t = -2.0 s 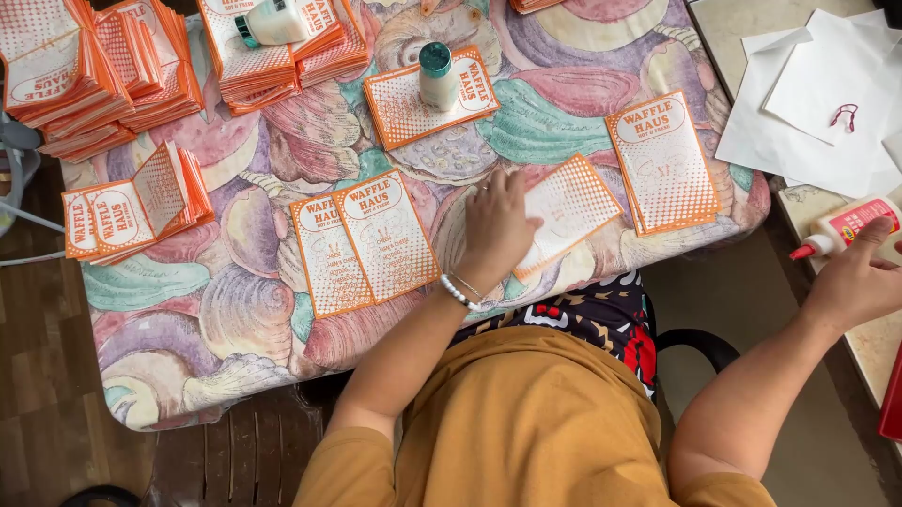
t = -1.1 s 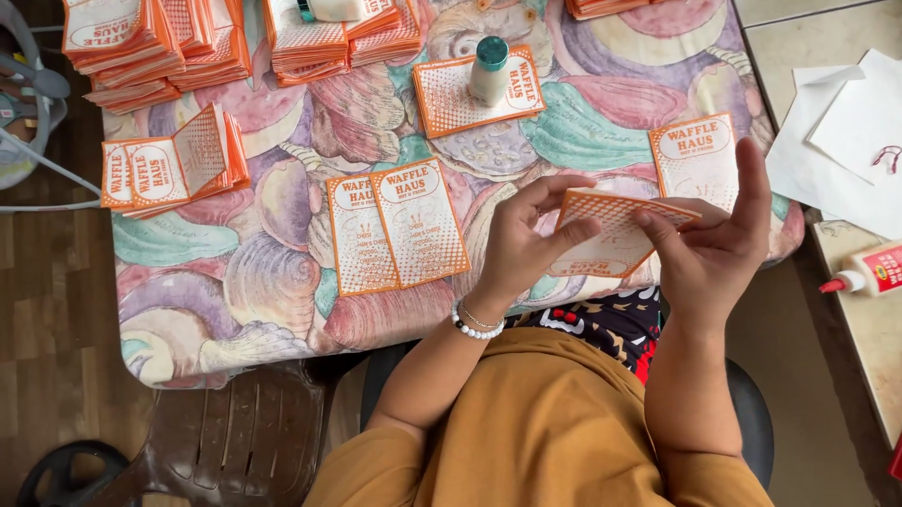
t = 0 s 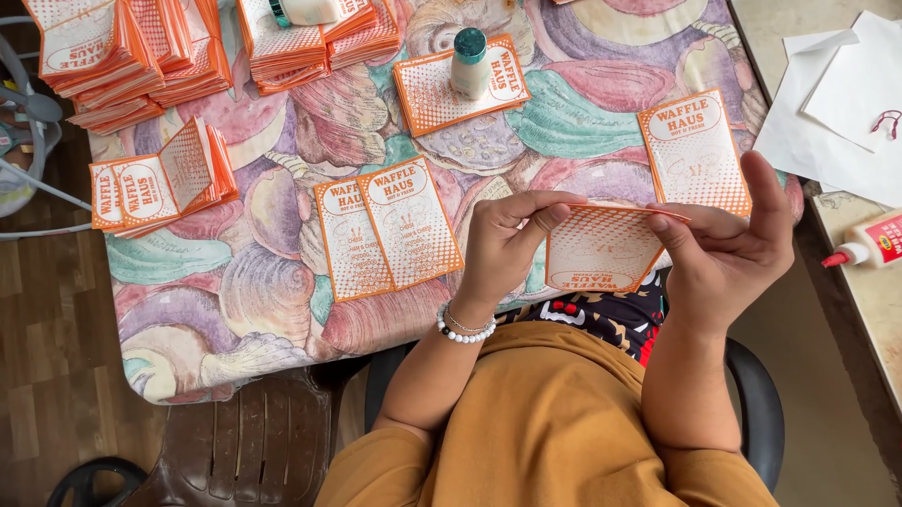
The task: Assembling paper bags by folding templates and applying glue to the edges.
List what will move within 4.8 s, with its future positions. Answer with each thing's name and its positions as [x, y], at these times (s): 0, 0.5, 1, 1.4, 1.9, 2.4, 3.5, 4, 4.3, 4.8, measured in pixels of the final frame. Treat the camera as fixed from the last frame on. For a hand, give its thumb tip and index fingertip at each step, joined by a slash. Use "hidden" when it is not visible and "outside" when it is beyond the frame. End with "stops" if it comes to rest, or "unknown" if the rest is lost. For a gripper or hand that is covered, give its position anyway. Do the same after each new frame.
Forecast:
orange and white Waffle Haus paper bag: [603, 246] [601, 244] [581, 216] [594, 234] [588, 242] [588, 252] [635, 230] [638, 226] [638, 224] [574, 219]
left hand: [568, 207]/[581, 199] [564, 205]/[568, 198] [570, 211]/[574, 206] [608, 245]/[590, 174] [559, 206]/[556, 205] [571, 219]/[568, 212] [533, 199]/[530, 194] [535, 195]/[529, 190] [536, 193]/[530, 192] [549, 184]/[550, 189]
right hand: [652, 217]/[756, 163] [652, 211]/[747, 160] [590, 206]/[594, 204] [629, 203]/[626, 211] [710, 214]/[709, 190] [599, 265]/[610, 179] [730, 205]/[824, 161] [731, 203]/[819, 162] [736, 194]/[805, 160] [567, 182]/[577, 186]

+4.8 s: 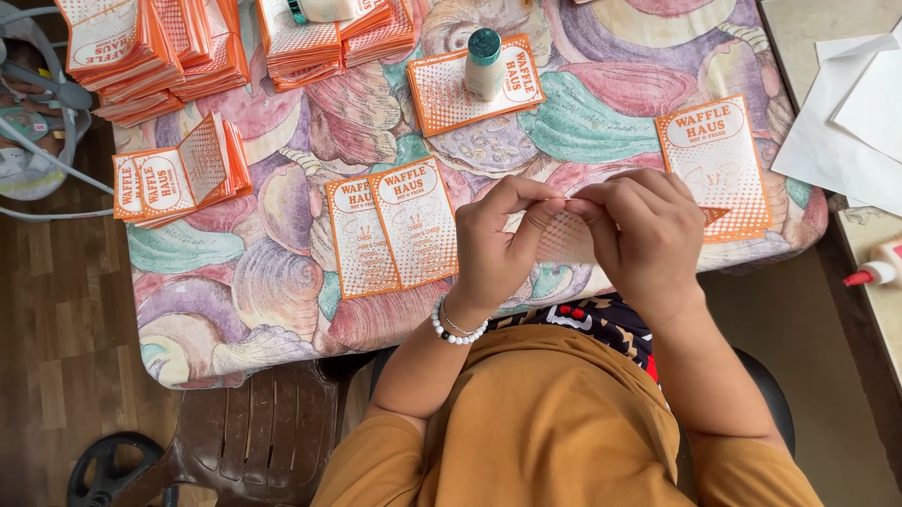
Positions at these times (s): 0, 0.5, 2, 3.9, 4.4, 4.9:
orange and white Waffle Haus paper bag: [578, 232] [541, 200] [715, 168] stops
orange and white Waffle Haus paper bag: [416, 223] [416, 223] [418, 206] [572, 180] [580, 179] [573, 184]
left hand: [553, 196]/[554, 201] [452, 158]/[447, 167] [457, 281]/[442, 245] [560, 235]/[586, 217] [573, 238]/[604, 218] [537, 256]/[590, 210]
right hand: [573, 193]/[583, 197] [811, 196]/[774, 208] [751, 156]/[765, 102] unknown

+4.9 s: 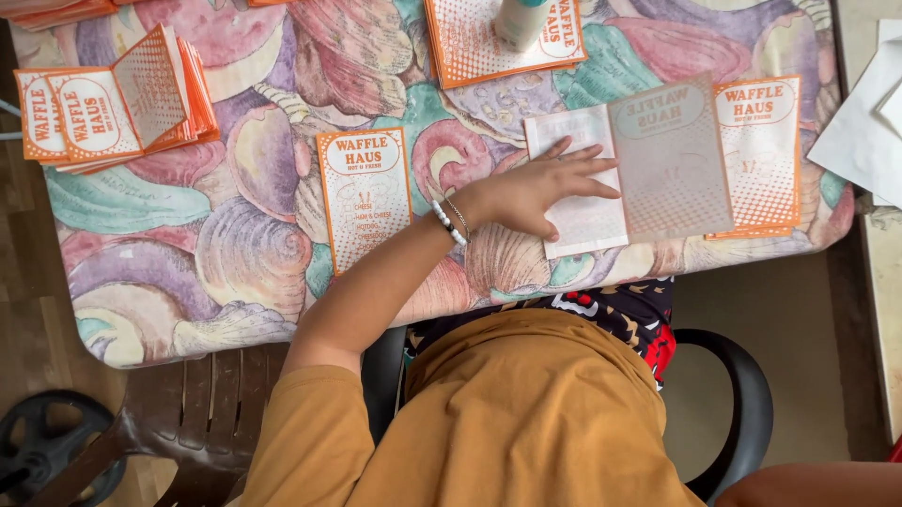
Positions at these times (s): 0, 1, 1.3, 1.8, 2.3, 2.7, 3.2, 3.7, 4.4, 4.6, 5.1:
white glue bottle with red nozzle: hidden [600, 260] [620, 258] [621, 257] [656, 257] [673, 255] [686, 254] [711, 254] [696, 254] [710, 257] [698, 255]
right hand: [869, 346]/outside [576, 250]/[599, 241] [595, 244]/[624, 237] [599, 240]/[622, 237] [634, 240]/[666, 236] [656, 242]/[709, 247] [668, 240]/[721, 249] [692, 240]/[739, 264] [676, 243]/[728, 255] [692, 246]/[745, 259] [677, 242]/[734, 255]

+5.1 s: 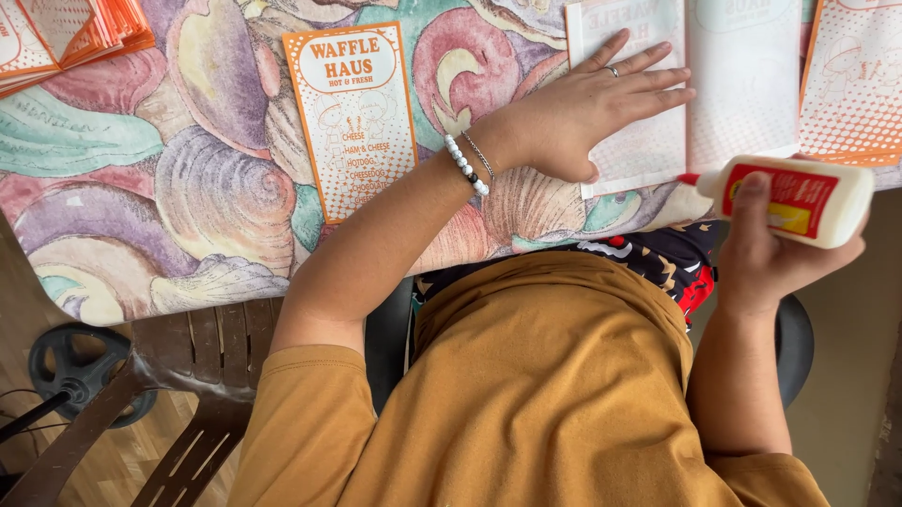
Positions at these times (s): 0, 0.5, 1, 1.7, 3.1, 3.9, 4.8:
white glue bottle with red nozzle: [788, 197] [889, 205] outside [661, 211] [710, 203] [692, 210] [807, 189]
orange and white Waffle Haus paper bag: [686, 85] [624, 102] [640, 64] [638, 76] stops
left hand: [584, 168]/[691, 96] [610, 160]/[622, 134] [663, 143]/[696, 85] [568, 195]/[578, 167] [562, 185]/[582, 166] stops
right hand: [760, 179]/[843, 200] outside outside [615, 208]/[657, 183] [676, 176]/[716, 179] [656, 186]/[700, 186] [784, 158]/[840, 166]

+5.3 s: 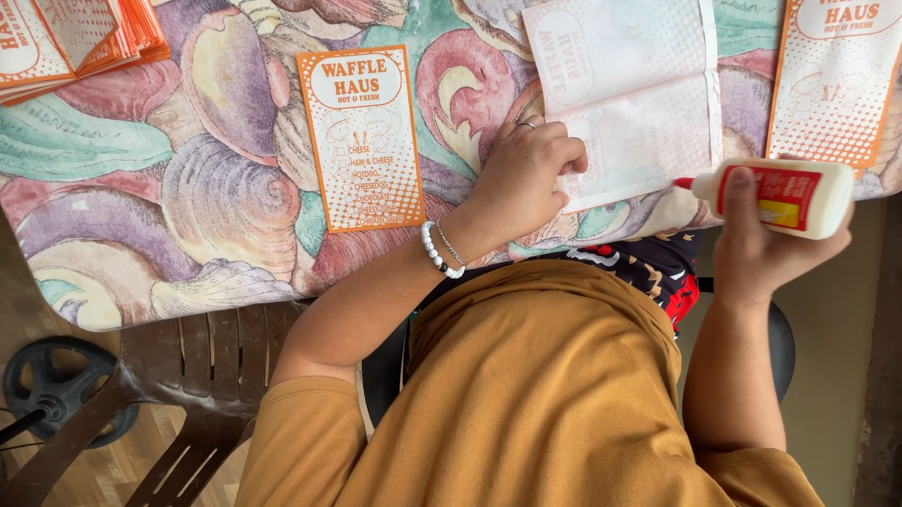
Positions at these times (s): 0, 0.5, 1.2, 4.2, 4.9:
white glue bottle with red nozzle: [774, 196] [784, 198] [833, 190] outside outside
orange and white Waffle Haus paper bag: [626, 92] [626, 92] [624, 94] [690, 179] [748, 199]
left hand: [557, 196]/[575, 176] [554, 193]/[576, 176] [556, 195]/[575, 177] [600, 138]/[626, 141] [672, 209]/[652, 203]
right hand: [748, 171]/[822, 186] [758, 167]/[810, 174] [814, 163]/[883, 176] outside [795, 194]/outside

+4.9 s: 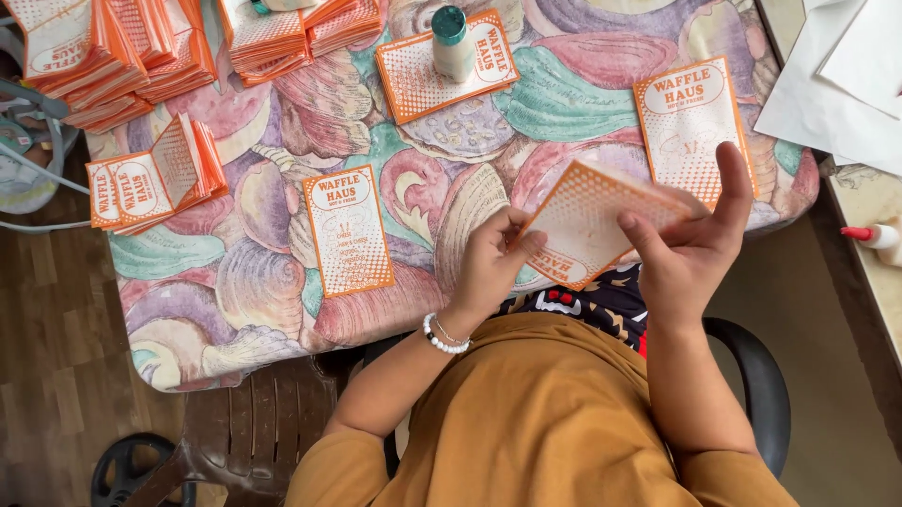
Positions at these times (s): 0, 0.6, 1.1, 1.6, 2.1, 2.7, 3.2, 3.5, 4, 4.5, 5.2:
orange and white Waffle Haus paper bag: [598, 220] [574, 253] [568, 260] [573, 259] [567, 261] [567, 263] [546, 254] [557, 240] [537, 220] [580, 226] [584, 233]
left hand: [545, 235]/[541, 234] [552, 227]/[550, 218] [543, 224]/[545, 216] [545, 233]/[546, 227] [536, 236]/[538, 230] [541, 236]/[539, 228] [545, 233]/[543, 226] [534, 240]/[530, 233] [448, 206]/[456, 174] [506, 204]/[507, 198] [488, 207]/[497, 197]
right hand: [628, 211]/[727, 154] [618, 234]/[718, 176] [618, 233]/[715, 176] [624, 230]/[701, 185] [627, 232]/[680, 193] [622, 231]/[671, 199] [548, 230]/[561, 224] [579, 221]/[587, 221] [597, 232]/[636, 164] [667, 195]/[743, 141] [679, 200]/[756, 156]

